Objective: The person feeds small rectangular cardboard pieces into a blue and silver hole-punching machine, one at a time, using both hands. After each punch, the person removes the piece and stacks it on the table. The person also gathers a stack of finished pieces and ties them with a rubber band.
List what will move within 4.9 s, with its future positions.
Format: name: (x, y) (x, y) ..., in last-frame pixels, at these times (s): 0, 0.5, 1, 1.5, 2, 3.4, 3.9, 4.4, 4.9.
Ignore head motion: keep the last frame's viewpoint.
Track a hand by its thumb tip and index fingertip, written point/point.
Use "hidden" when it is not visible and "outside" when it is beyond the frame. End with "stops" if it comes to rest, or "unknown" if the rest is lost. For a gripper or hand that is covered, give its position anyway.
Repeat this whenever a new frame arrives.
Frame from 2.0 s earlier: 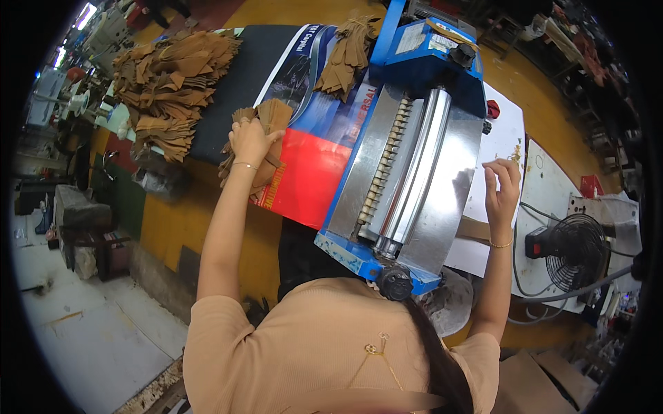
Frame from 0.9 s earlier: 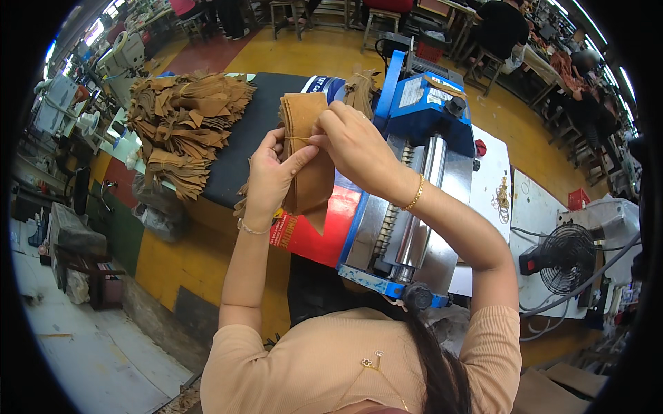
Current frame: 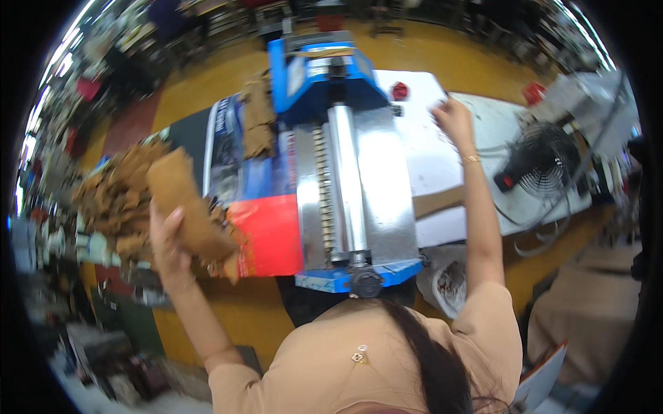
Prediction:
stack of wide brown pieces: (189, 207) (187, 181) (167, 190) (153, 198) (180, 149) (541, 139) (478, 175) (452, 173) (448, 171)
left hand: (177, 211)/(167, 185) (225, 170)/(182, 153) (249, 167)/(191, 143) (202, 165)/(176, 146) (160, 160)/(155, 139) (413, 19)/outside (447, 171)/(430, 161) (429, 161)/(416, 152) (239, 136)/(239, 119)
right hand: (430, 108)/(435, 111) (439, 110)/(440, 100) (216, 171)/(232, 132) (214, 124)/(216, 122) (245, 92)/(233, 71) (421, 171)/(401, 122) (488, 166)/(493, 156) (459, 163)/(457, 153) (414, 183)/(414, 160)

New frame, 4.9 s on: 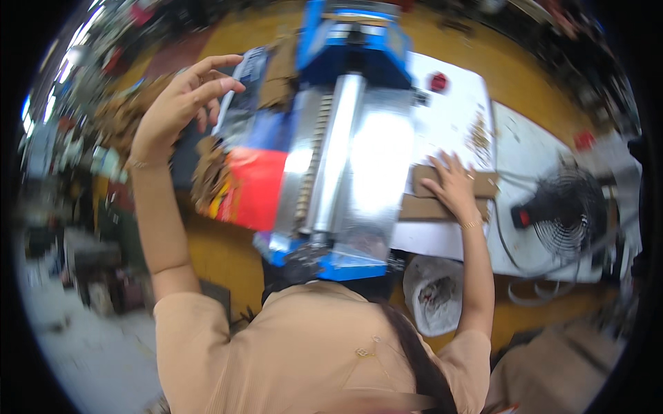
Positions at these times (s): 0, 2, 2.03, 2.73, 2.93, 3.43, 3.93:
bundle of narrow brown strips: (210, 168) (167, 91) (172, 84) (234, 117) (255, 128) (264, 141) (269, 143)
yellow rubber band: hidden (272, 158) (290, 152) hidden hidden hidden hidden
left hand: (229, 85)/(239, 69) (169, 91)/(200, 71) (166, 88)/(196, 67) (255, 146)/(261, 106) (273, 146)/(272, 110) (279, 162)/(264, 122) (264, 148)/(279, 132)
right hand: (424, 181)/(432, 158) (286, 161)/(286, 152) (305, 153)/(306, 143) (455, 110)/(463, 97) (336, 163)/(334, 102) (286, 164)/(262, 124) (282, 161)/(274, 131)

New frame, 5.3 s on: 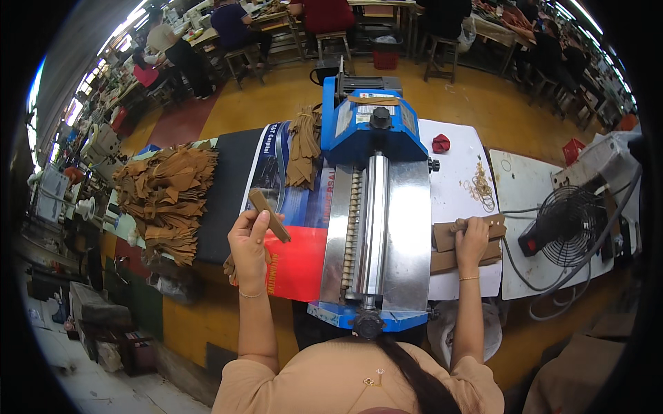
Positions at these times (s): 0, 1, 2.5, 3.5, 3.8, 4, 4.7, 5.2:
bundle of narrow brown strips: (269, 215) (279, 192) (498, 242) (475, 234) stops
bundle of curved brown strips: (231, 267) (231, 267) (231, 267) (231, 267) (231, 267) (231, 267) (248, 258) (255, 210)
left hand: (264, 212)/(270, 213) (263, 184)/(266, 177) (470, 241)/(465, 235) (457, 224)/(465, 210) (412, 206)/(419, 197) (256, 203)/(256, 200) (254, 240)/(249, 239) (241, 205)/(251, 173)
right hand: (464, 229)/(470, 223) (451, 225)/(462, 216) (515, 239)/(511, 231) (481, 230)/(494, 224) (491, 236)/(502, 229) (495, 230)/(501, 222) (392, 220)/(390, 207) (284, 196)/(266, 182)

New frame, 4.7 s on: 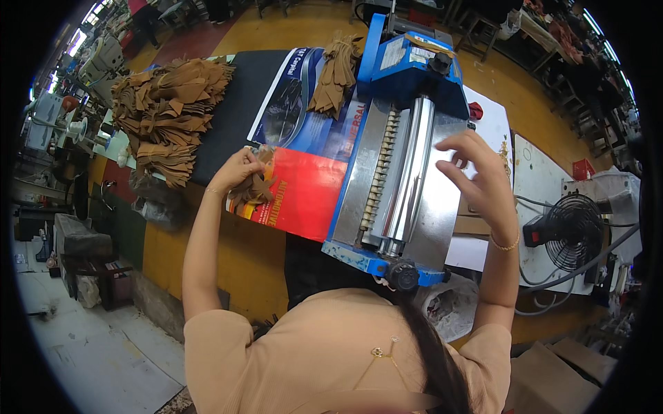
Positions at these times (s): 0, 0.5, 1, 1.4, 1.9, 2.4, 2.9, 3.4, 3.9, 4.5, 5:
bundle of curved brown strips: (252, 182) (314, 108) (317, 116) (340, 170) (295, 143) (316, 129) (344, 107) (335, 111) (328, 88) (355, 95) (538, 164)
yellow rubber band: hidden (303, 93) (327, 103) (412, 102) (500, 154) hidden hidden hidden hidden hidden hidden
left hand: (261, 164)/(255, 162) (283, 107)/(296, 77) (307, 108)/(318, 86) (323, 146)/(339, 142) (267, 131)/(277, 106) (303, 122)/(297, 97) (348, 120)/(321, 89) (331, 113)/(315, 91) (313, 77)/(309, 60) (337, 83)/(327, 53) (531, 112)/(523, 83)
right hand: (441, 166)/(442, 151) (341, 106)/(327, 82) (353, 114)/(354, 105) (430, 59)/(417, 69) (496, 149)/(496, 153) (503, 136)/(500, 135) (347, 109)/(355, 96) (346, 105)/(345, 96) (355, 110)/(357, 102) (353, 77)/(368, 55) (508, 210)/(504, 126)

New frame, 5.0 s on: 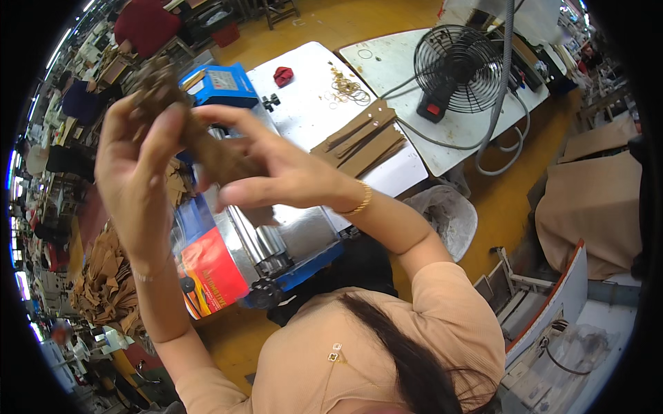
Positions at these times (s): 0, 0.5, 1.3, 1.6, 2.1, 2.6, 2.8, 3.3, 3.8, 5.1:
bundle of curved brown strips: (199, 140) (394, 154) (371, 148) (372, 151) (372, 151) (372, 151) (374, 151) (375, 148) (419, 121) (326, 135)
left hand: (165, 113)/(159, 90) (367, 151)/(362, 151) (350, 156)/(340, 142) (312, 144)/(309, 125) (246, 184)/(243, 161) (227, 216)/(222, 191) (227, 224)/(222, 201) (212, 228)/(204, 204) (201, 232)/(195, 209) (181, 250)/(178, 235)
right hand: (226, 202)/(203, 121) (424, 151)/(414, 148) (390, 121)/(394, 106) (395, 151)/(397, 141) (395, 169)/(393, 162) (374, 212)/(361, 183) (373, 203)/(361, 183) (370, 187)/(364, 182) (439, 112)/(430, 112) (345, 123)/(346, 121)

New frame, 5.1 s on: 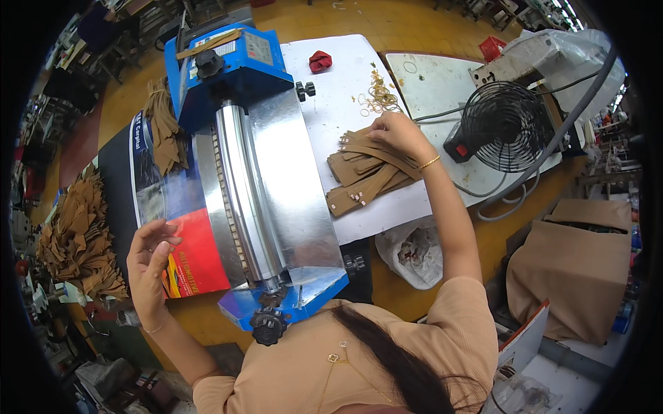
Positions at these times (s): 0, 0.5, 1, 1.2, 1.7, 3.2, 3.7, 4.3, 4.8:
single thin brown strip: (371, 140) (365, 131) (292, 191) (274, 195) (269, 192) (175, 228) (189, 234) (172, 245) (172, 245)
single thin brown strip: hidden hidden hidden hidden hidden (362, 145) (368, 145) (283, 200) (281, 196)
left hand: (167, 243)/(164, 222) (199, 209)/(201, 197) (225, 200)/(231, 195) (230, 201)/(236, 198) (235, 200)/(237, 197) (161, 234)/(165, 228) (165, 244)/(162, 240) (235, 211)/(238, 206) (240, 215)/(237, 210)
right hand: (372, 135)/(373, 132) (375, 134)/(374, 131) (298, 183)/(305, 179) (278, 188)/(286, 186) (293, 181)/(295, 178) (370, 151)/(373, 142) (379, 144)/(379, 142) (278, 194)/(285, 193) (299, 189)/(302, 187)

